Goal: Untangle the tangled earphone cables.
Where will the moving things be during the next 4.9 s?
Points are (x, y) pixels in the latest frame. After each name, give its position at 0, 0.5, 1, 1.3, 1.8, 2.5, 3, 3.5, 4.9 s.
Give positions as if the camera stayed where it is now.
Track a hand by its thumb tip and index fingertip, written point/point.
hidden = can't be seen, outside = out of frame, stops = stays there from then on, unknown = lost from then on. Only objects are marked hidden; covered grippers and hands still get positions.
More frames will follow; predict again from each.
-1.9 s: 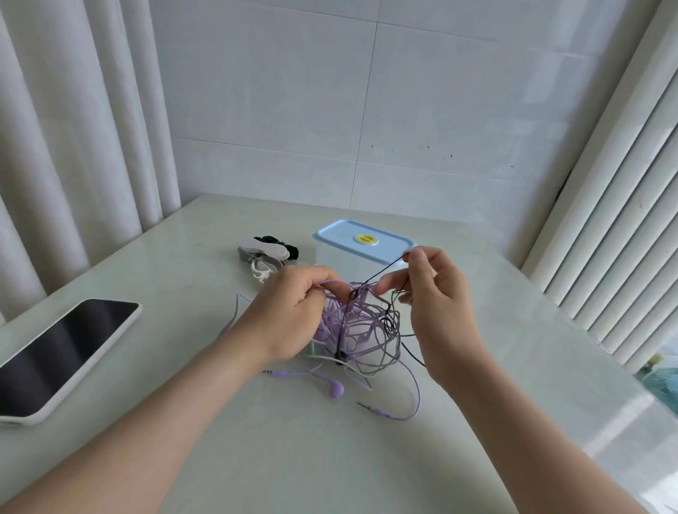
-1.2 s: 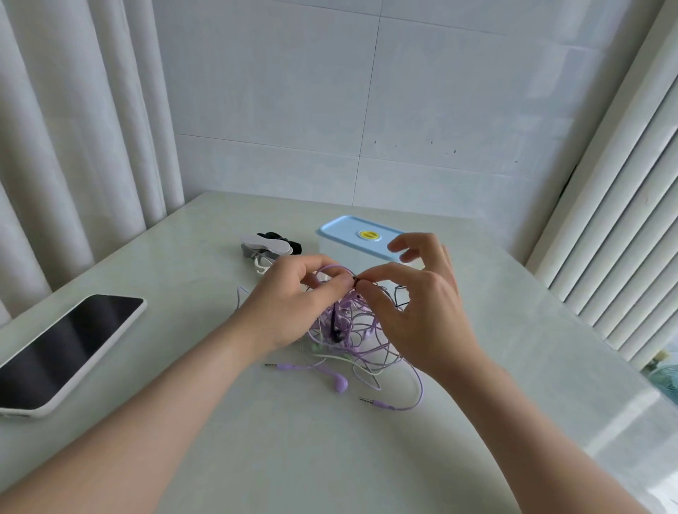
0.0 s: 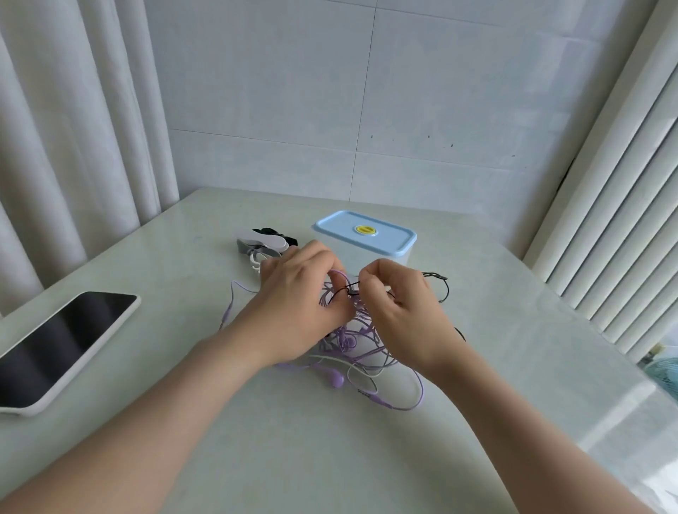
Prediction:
black earphones: (358, 291) (377, 296) (372, 302) (375, 311) (357, 295) (357, 308) (356, 301) (367, 305) (364, 294)
left hand: (348, 294)/(340, 290) (330, 286)/(341, 271) (368, 286)/(364, 278) (372, 290)/(369, 295) (343, 272)/(343, 281) (338, 278)/(333, 282) (336, 273)/(336, 272) (345, 275)/(350, 273) (330, 254)/(332, 262)
right hand: (366, 281)/(367, 303) (389, 266)/(378, 272) (387, 257)/(373, 274) (372, 248)/(366, 267) (384, 279)/(365, 285) (361, 276)/(366, 294) (356, 299)/(355, 310) (359, 277)/(353, 298) (363, 271)/(381, 308)

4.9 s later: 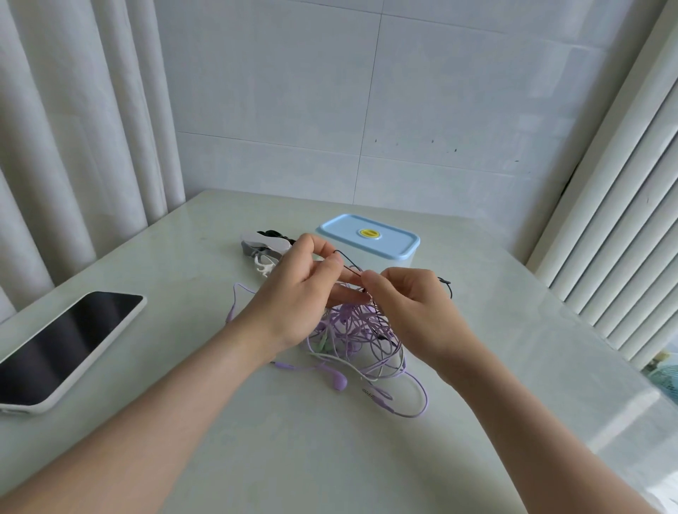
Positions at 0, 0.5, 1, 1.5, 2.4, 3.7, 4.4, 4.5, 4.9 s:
tangled bundle of purple earphones: (350, 334) (350, 332) (350, 331) (346, 332) (345, 333) (344, 323) (356, 325) (352, 324) (340, 314)
black earphones: (369, 297) (367, 287) (361, 291) (358, 284) (350, 285) (365, 300) (377, 302) (371, 300) (364, 300)
left hand: (335, 256)/(337, 265) (329, 248)/(329, 258) (327, 234)/(325, 245) (319, 226)/(320, 239) (319, 232)/(322, 240) (289, 248)/(314, 261) (352, 292)/(342, 294) (336, 284)/(329, 289) (317, 270)/(316, 270)
right hand: (368, 274)/(385, 311) (376, 281)/(376, 286) (367, 279)/(364, 285) (364, 293)/(364, 276) (336, 299)/(351, 293) (384, 298)/(382, 278) (387, 297)/(377, 283) (380, 292)/(381, 278) (371, 318)/(371, 297)

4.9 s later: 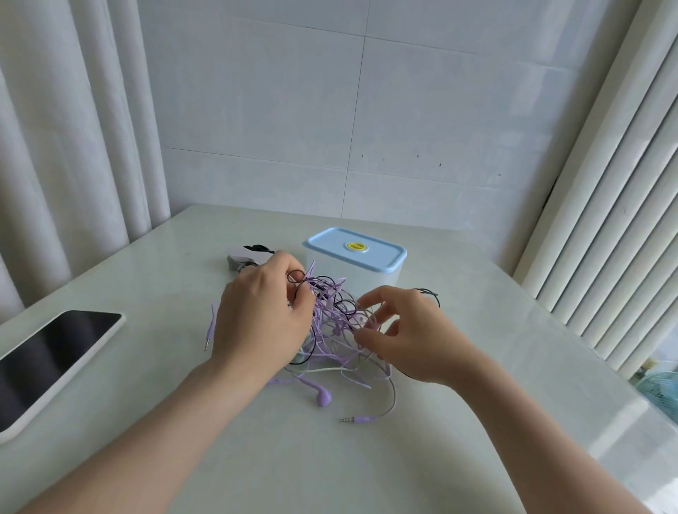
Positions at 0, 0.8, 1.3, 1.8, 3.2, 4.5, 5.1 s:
tangled bundle of purple earphones: (325, 329) (311, 312) (313, 324) (314, 335) (292, 309) (289, 297) (289, 299)
black earphones: (350, 314) (352, 315) (364, 312) (356, 319) (357, 302) (364, 291) (384, 273)
left hand: (302, 284)/(301, 283) (260, 261)/(270, 251) (281, 272)/(287, 268) (303, 279)/(289, 303) (229, 320)/(259, 274) (250, 318)/(260, 265) (234, 320)/(266, 274)
right hand: (357, 332)/(357, 310) (365, 333)/(346, 325) (389, 311)/(374, 302) (330, 318)/(337, 317) (368, 271)/(385, 252) (390, 261)/(408, 264) (445, 252)/(431, 249)

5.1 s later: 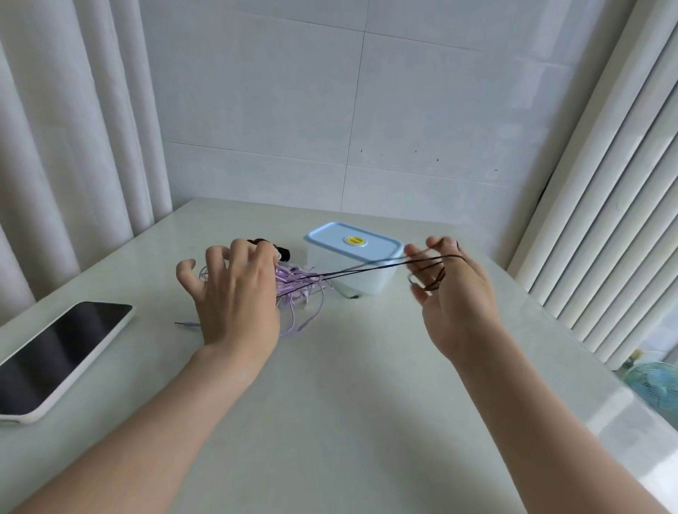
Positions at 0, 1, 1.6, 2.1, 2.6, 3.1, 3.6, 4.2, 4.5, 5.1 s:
tangled bundle of purple earphones: (291, 291) (255, 304) (266, 302) (275, 303) (305, 307) (307, 310) (306, 311) (306, 309) (304, 311) (314, 315)
black earphones: (381, 267) (366, 316) (381, 329) (448, 337) (457, 340) (446, 338) (445, 338) (444, 338) (445, 339) (408, 319)
left hand: (239, 311)/(269, 268) (276, 315)/(303, 286) (307, 315)/(316, 276) (323, 321)/(317, 271) (291, 297)/(304, 296) (316, 317)/(319, 295) (324, 298)/(319, 297) (290, 280)/(289, 294) (313, 292)/(290, 295) (326, 275)/(329, 276)
right hand: (440, 248)/(426, 245) (368, 296)/(393, 313) (420, 334)/(433, 314) (335, 311)/(326, 298) (355, 292)/(350, 298) (352, 324)/(336, 317) (335, 304)/(329, 318) (343, 308)/(343, 318) (351, 310)/(342, 306) (357, 286)/(349, 290)

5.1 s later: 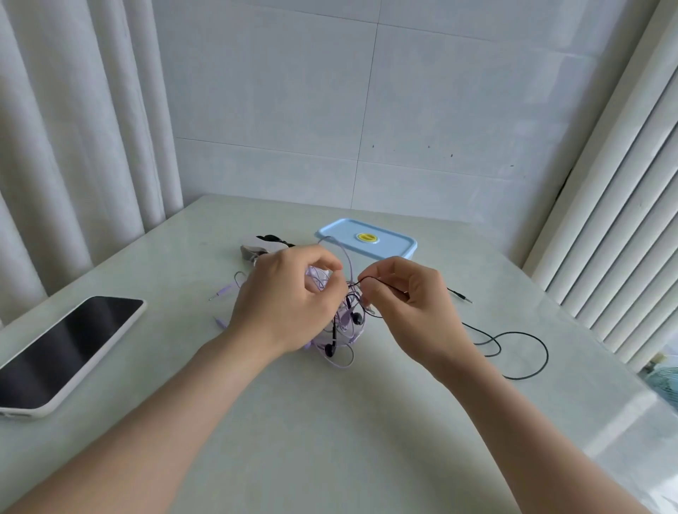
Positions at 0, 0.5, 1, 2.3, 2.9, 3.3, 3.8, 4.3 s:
black earphones: (424, 318) (408, 311) (406, 307) (403, 313) (402, 307) (408, 310) (420, 310) (460, 338)
left hand: (338, 272)/(342, 273) (346, 294)/(344, 301) (343, 276)/(347, 292) (321, 286)/(327, 294) (350, 278)/(326, 268) (332, 262)/(338, 279) (320, 264)/(313, 271) (322, 252)/(316, 276)
right hand: (370, 283)/(362, 287) (395, 260)/(390, 266) (411, 271)/(402, 273) (376, 262)/(370, 269) (392, 259)/(387, 268) (399, 260)/(397, 269) (444, 242)/(446, 255) (341, 305)/(351, 323)

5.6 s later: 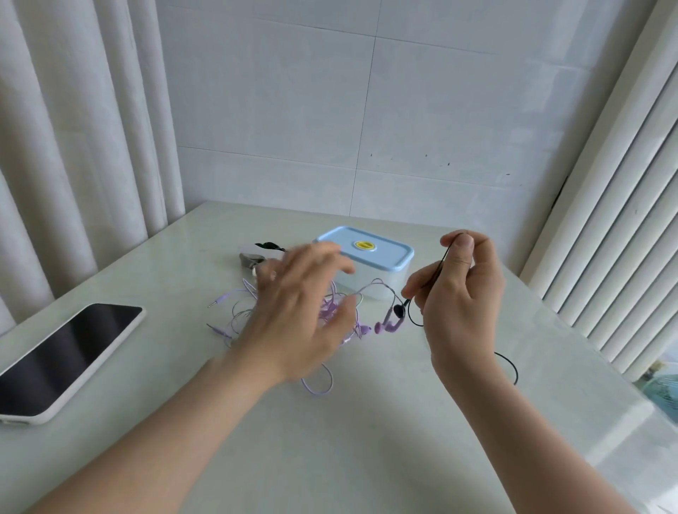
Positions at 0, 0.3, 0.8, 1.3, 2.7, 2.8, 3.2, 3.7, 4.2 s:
tangled bundle of purple earphones: (291, 318) (273, 319) (270, 325) (312, 324) (262, 327) stops
black earphones: (418, 307) (411, 309) (422, 322) (415, 327) (408, 338) (407, 338) (403, 335) (394, 331) (378, 321)
left hand: (350, 298)/(351, 277) (403, 342)/(387, 316) (366, 298)/(338, 337) (318, 279)/(310, 280) (341, 266)/(320, 296) (325, 264)/(311, 277) (318, 283)/(308, 277) (326, 259)/(326, 258) (350, 272)/(333, 284)
right hand: (469, 239)/(445, 247) (440, 246)/(426, 251) (483, 236)/(456, 257) (432, 266)/(415, 269) (434, 301)/(411, 288) (428, 293)/(408, 285) (400, 277)/(383, 271) (397, 269)/(387, 243) (408, 258)/(386, 238)

